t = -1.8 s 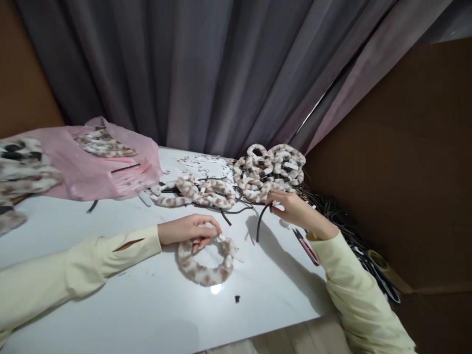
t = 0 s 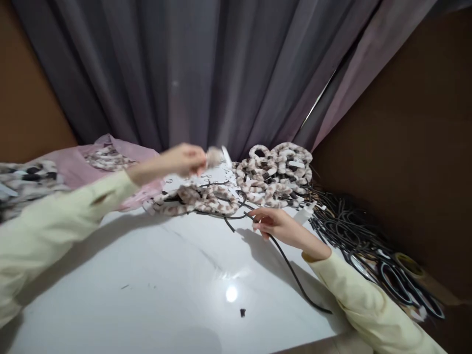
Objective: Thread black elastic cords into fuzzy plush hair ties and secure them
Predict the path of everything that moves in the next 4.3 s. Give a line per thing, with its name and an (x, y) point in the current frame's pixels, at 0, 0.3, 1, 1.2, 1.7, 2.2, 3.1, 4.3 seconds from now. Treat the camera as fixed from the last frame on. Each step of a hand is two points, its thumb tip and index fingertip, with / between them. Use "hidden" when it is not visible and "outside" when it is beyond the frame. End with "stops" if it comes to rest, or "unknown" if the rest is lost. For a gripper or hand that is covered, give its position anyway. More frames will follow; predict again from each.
white and brown plush hair tie: (210, 159) (207, 240) (196, 238) (195, 239) (193, 238) (195, 239) (196, 246) (212, 228)
black elastic cord: (287, 262) (277, 237) (260, 237) (260, 238) (263, 238) (219, 245) (223, 230) hidden
left hand: (209, 160)/(202, 169) (222, 250)/(214, 263) (217, 243)/(212, 250) (216, 237)/(211, 247) (214, 251)/(213, 245) (212, 256)/(212, 251) (209, 236)/(206, 234) (211, 228)/(210, 224)
right hand: (252, 225)/(248, 220) (243, 220)/(248, 226) (224, 245)/(214, 252) (219, 244)/(211, 249) (219, 244)/(212, 246) (226, 244)/(218, 246) (225, 249)/(219, 248) (212, 239)/(214, 252)

